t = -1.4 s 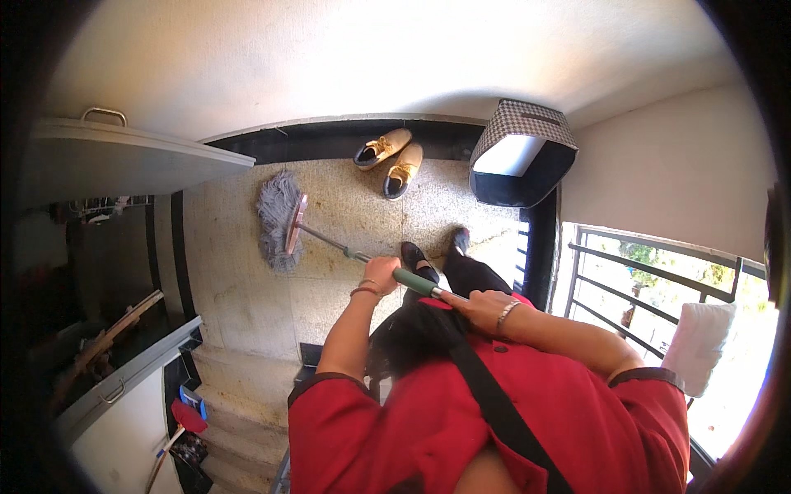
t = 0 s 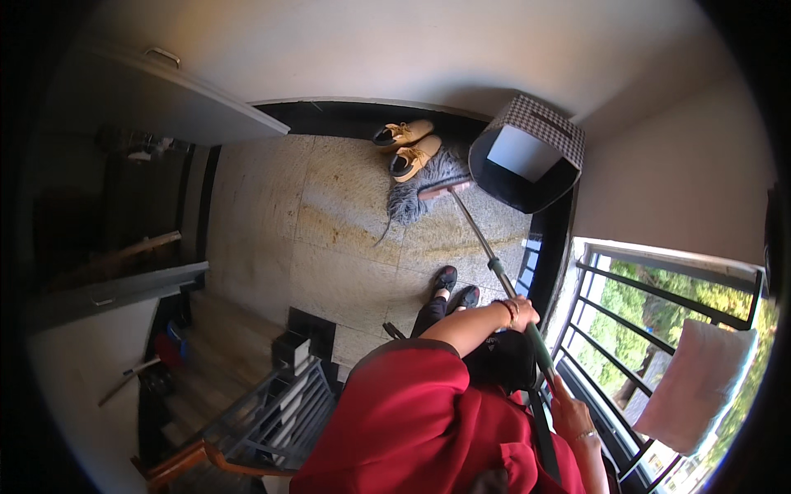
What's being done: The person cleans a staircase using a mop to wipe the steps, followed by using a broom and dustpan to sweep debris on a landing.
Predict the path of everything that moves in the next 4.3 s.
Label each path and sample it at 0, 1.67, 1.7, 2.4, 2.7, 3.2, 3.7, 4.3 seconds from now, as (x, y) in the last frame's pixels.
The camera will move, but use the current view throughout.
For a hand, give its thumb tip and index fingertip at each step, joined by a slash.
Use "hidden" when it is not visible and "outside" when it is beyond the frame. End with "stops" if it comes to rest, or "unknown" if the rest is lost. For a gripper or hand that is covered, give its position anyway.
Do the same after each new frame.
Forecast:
string mop with green-grip handle: (492, 259) (261, 194) (261, 192) (329, 120) (302, 99) (241, 95) (238, 103) (301, 103)
left hand: (520, 329)/(525, 325) (321, 218)/(311, 199) (319, 214)/(309, 197) (376, 145)/(381, 146) (335, 114)/(338, 116) (264, 111)/(265, 104) (233, 172)/(234, 172) (339, 106)/(345, 96)
right hand: (556, 404)/(561, 376) (322, 237)/(325, 211) (320, 236)/(327, 211) (475, 179)/(470, 153) (395, 108)/(393, 96) (298, 91)/(297, 86) (267, 102)/(271, 100) (388, 91)/(397, 82)

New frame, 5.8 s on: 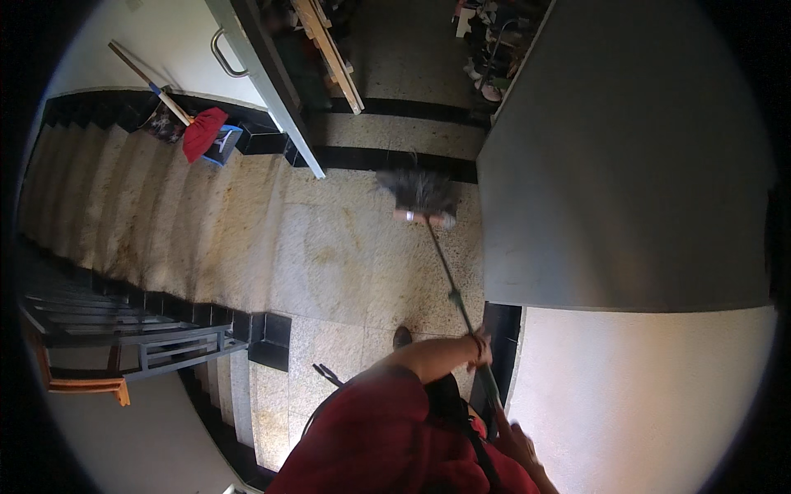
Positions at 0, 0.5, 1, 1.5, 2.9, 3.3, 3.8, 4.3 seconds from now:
string mop with green-grip handle: (455, 296) (444, 286) (426, 144) (463, 220) (423, 46) (444, 77) (446, 52) (452, 13)
left hand: (468, 372)/(479, 363) (461, 355)/(471, 349) (452, 215)/(457, 201) (479, 299)/(481, 304) (434, 84)/(439, 78) (454, 126)/(460, 129) (464, 86)/(469, 88) (463, 36)/(467, 37)
right hand: (500, 436)/(504, 403) (506, 401)/(509, 382) (468, 238)/(474, 224) (510, 290)/(513, 281) (437, 72)/(441, 79) (454, 94)/(462, 97) (443, 58)/(448, 62) (463, 27)/(466, 31)

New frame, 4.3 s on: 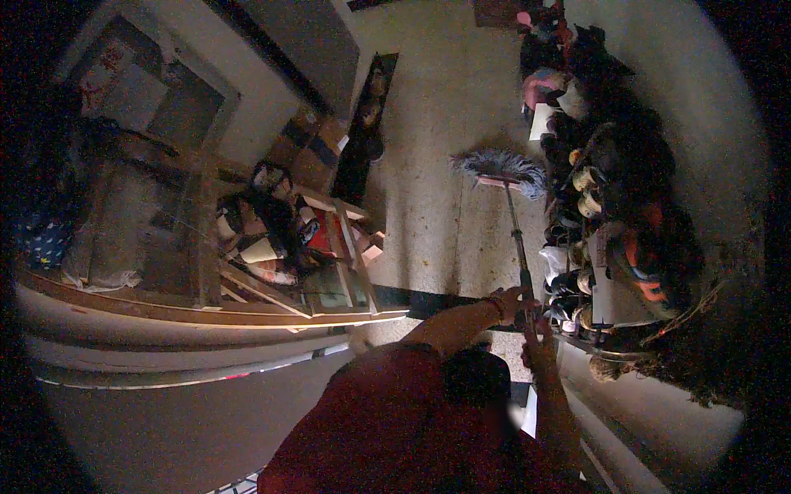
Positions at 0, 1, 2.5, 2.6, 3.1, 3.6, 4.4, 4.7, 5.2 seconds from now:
string mop with green-grip handle: (518, 236) (536, 255) (508, 215) (508, 205) (494, 119) (508, 139) (487, 76) (487, 92) (492, 108)
left hand: (526, 316)/(534, 300) (550, 342)/(548, 337) (557, 281)/(568, 280) (556, 277)/(570, 276) (523, 178)/(536, 158) (534, 211)/(557, 203) (480, 125)/(485, 116) (484, 138)/(498, 123) (496, 160)/(511, 161)
right hand: (524, 333)/(530, 324) (551, 337)/(556, 330) (559, 275)/(564, 265) (559, 266)/(564, 258) (538, 157)/(540, 162) (549, 196)/(555, 199) (500, 120)/(506, 121) (493, 161)/(505, 153) (502, 152)/(512, 152)

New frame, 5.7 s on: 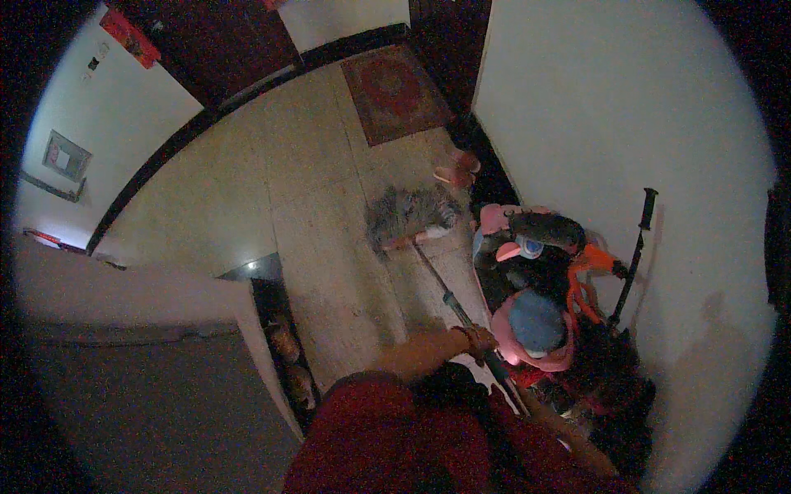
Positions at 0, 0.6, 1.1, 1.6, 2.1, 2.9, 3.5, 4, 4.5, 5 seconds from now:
string mop with green-grip handle: (450, 299) (417, 226) (479, 185) (471, 242) (477, 217) (479, 196) (430, 224) (373, 183) (345, 175) (298, 203)
left hand: (479, 360)/(488, 348) (450, 268)/(457, 258) (512, 249)/(521, 239) (485, 313)/(488, 312) (500, 303)/(503, 306) (499, 244)/(507, 231) (485, 258)/(489, 247) (406, 211)/(405, 201) (377, 222)/(383, 199) (337, 222)/(341, 216)
right hand: (509, 405)/(510, 385) (492, 303)/(489, 286) (543, 297)/(546, 281) (518, 374)/(521, 364) (511, 375)/(523, 359) (533, 275)/(535, 259) (528, 266)/(523, 256) (442, 222)/(440, 220) (398, 222)/(400, 213) (332, 227)/(341, 222)

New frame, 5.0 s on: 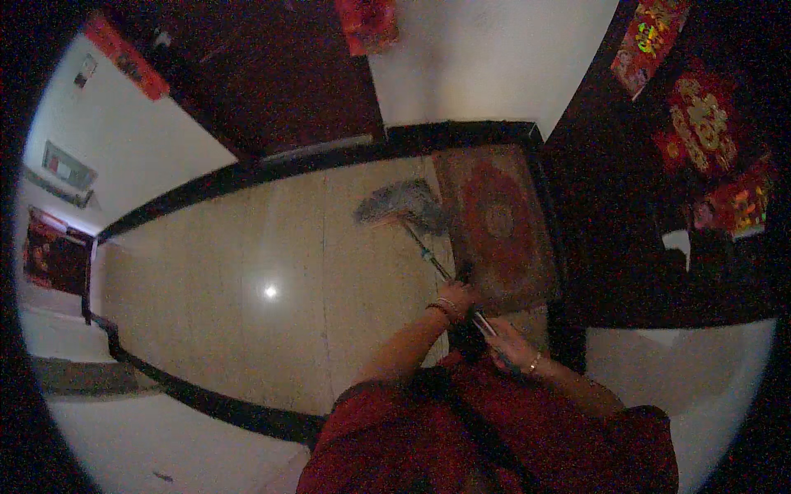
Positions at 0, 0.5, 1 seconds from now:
string mop with green-grip handle: (428, 256) (352, 243) (367, 197)
left hand: (465, 307)/(472, 299) (386, 276)/(391, 271) (396, 249)/(408, 243)
right hand: (484, 340)/(486, 327) (424, 339)/(421, 313) (389, 345)/(407, 317)

